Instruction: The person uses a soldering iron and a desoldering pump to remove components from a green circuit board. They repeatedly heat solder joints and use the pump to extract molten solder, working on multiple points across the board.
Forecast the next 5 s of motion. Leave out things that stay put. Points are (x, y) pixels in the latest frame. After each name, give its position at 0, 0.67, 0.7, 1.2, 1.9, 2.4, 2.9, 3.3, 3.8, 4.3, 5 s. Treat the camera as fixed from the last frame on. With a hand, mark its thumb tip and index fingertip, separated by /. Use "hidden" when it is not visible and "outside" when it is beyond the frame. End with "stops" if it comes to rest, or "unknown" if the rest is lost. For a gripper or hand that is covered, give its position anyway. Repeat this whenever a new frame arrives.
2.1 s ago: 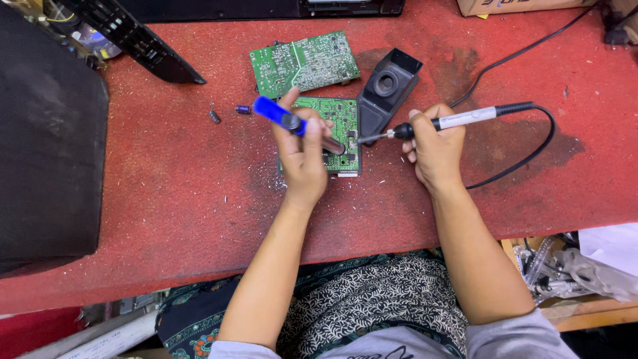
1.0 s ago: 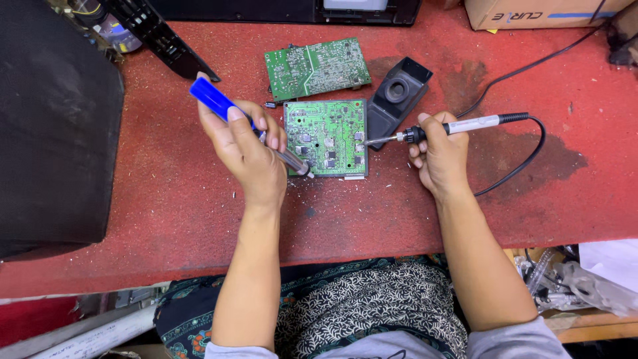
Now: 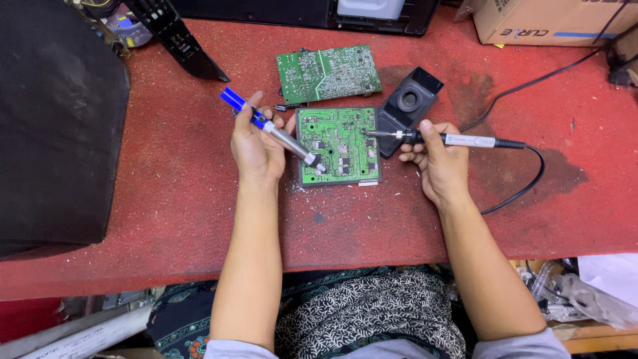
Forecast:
blue and silver desoldering pump: (273, 131) (264, 125) (262, 125) (260, 121) (263, 121) (274, 131) (273, 141) (284, 148) (250, 115) (276, 121) (262, 124)
corded soldering iron: (444, 140) (437, 140) (437, 140) (446, 136) (438, 137) (434, 141) (432, 143) (437, 143) (444, 138) (426, 143) (407, 143)
square green circuit board: (339, 147) (339, 147) (339, 147) (339, 147) (339, 147) (343, 152) (341, 161) (344, 170) stops
left hand: (248, 105)/(260, 95) (232, 107)/(241, 95) (228, 108)/(237, 95) (234, 110)/(237, 93) (235, 108)/(245, 90) (251, 106)/(266, 94) (260, 110)/(276, 103) (280, 115)/(292, 112) (218, 89)/(229, 78) (259, 104)/(261, 84) (238, 114)/(234, 92)
right hand: (424, 122)/(422, 131) (421, 123)/(415, 130) (422, 123)/(415, 129) (434, 121)/(423, 121) (428, 125)/(417, 124) (423, 127)/(411, 127) (419, 133)/(407, 135) (425, 133)/(411, 137) (439, 124)/(420, 128) (402, 130)/(401, 134) (384, 127)/(389, 136)

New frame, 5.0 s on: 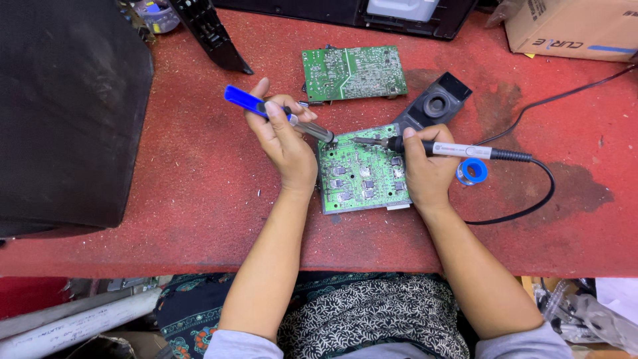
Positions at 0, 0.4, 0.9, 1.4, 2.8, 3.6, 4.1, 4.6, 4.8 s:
corded soldering iron: (433, 149) (424, 150) (412, 150) (410, 149) (404, 147) stops
right hand: (410, 130)/(415, 139) (400, 134)/(406, 139) (381, 136)/(389, 138) (378, 137)/(387, 140) (373, 136)/(384, 143) stops

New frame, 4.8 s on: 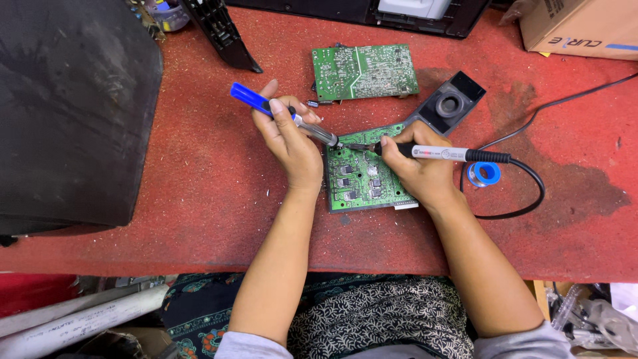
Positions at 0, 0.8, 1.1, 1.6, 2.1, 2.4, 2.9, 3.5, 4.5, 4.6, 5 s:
right hand: (384, 139)/(394, 146) (385, 137)/(397, 147) (397, 132)/(402, 138) (390, 135)/(398, 143) stops

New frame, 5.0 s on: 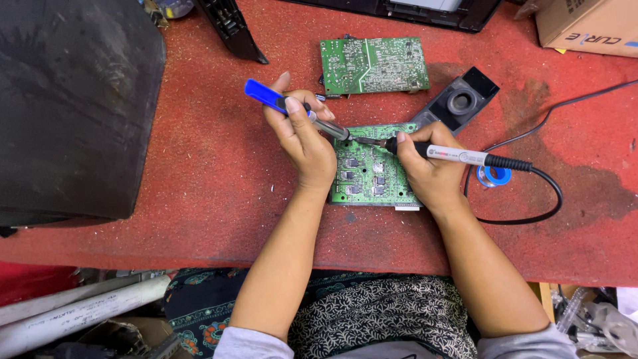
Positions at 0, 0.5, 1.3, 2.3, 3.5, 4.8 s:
blue and silver desoldering pump: (310, 117) (312, 116) (306, 115) (313, 112) (275, 111) (316, 145)
corded soldering iron: (430, 152) (431, 151) (432, 146) (435, 147) (458, 142) (465, 127)
square green circuit board: (374, 166) (374, 166) (374, 166) (374, 166) (372, 166) (389, 155)
left hand: (289, 103)/(286, 80) (292, 105)/(288, 81) (285, 107)/(280, 81) (298, 103)/(292, 77) (240, 94)/(256, 92) (303, 131)/(307, 115)
right hand: (401, 133)/(407, 141) (404, 132)/(409, 140) (407, 127)/(413, 133) (411, 126)/(415, 132) (434, 120)/(434, 129) (438, 105)/(447, 103)

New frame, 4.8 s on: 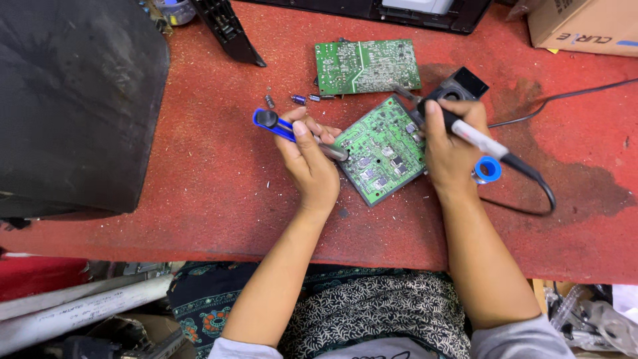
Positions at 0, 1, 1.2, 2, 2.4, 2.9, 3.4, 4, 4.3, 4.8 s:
blue and silver desoldering pump: (311, 141) (306, 124) (307, 124) (311, 128) (312, 127) (313, 128) (313, 127) (310, 128) (314, 127) (328, 107)
corded soldering iron: (457, 125) (443, 148) (434, 148) (421, 162) (416, 161) (416, 163) (416, 162) (417, 159) (419, 159) (474, 147)
left hand: (298, 128)/(303, 112) (290, 114)/(292, 97) (290, 114)/(292, 96) (296, 117)/(297, 98) (299, 116)/(299, 97) (299, 117)/(299, 98) (300, 117)/(300, 98) (295, 119)/(296, 99) (299, 117)/(302, 98) (340, 94)/(328, 75)
right hand: (429, 104)/(439, 102) (421, 127)/(424, 134) (410, 128)/(415, 136) (395, 143)/(404, 149) (390, 143)/(399, 150) (391, 142)/(398, 151) (391, 143)/(398, 151) (393, 139)/(402, 149) (392, 140)/(401, 149) (452, 116)/(457, 128)

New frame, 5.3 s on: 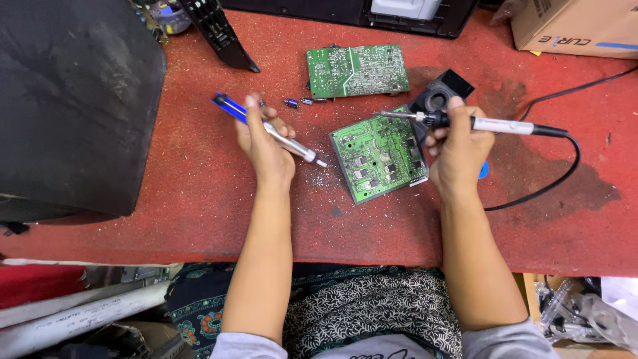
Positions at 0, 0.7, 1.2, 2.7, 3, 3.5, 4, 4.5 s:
blue and silver desoldering pump: (269, 130) (314, 146) (294, 143) (296, 118) (290, 117) stops
corded soldering iron: (473, 124) (429, 144) (459, 129) (457, 129) (456, 130) (420, 138) (450, 123) (444, 127)
square green circuit board: (380, 155) (378, 152) (358, 144) stops
left hand: (251, 101)/(256, 97) (334, 125)/(320, 115) (303, 112)/(287, 108) (306, 108)/(269, 86) (297, 106)/(256, 82) stops
right hand: (455, 101)/(449, 119) (405, 122)/(412, 128) (437, 109)/(438, 120) (443, 107)/(443, 120) (442, 110)/(443, 120) (397, 120)/(406, 132) (434, 100)/(436, 113) (423, 103)/(428, 117)

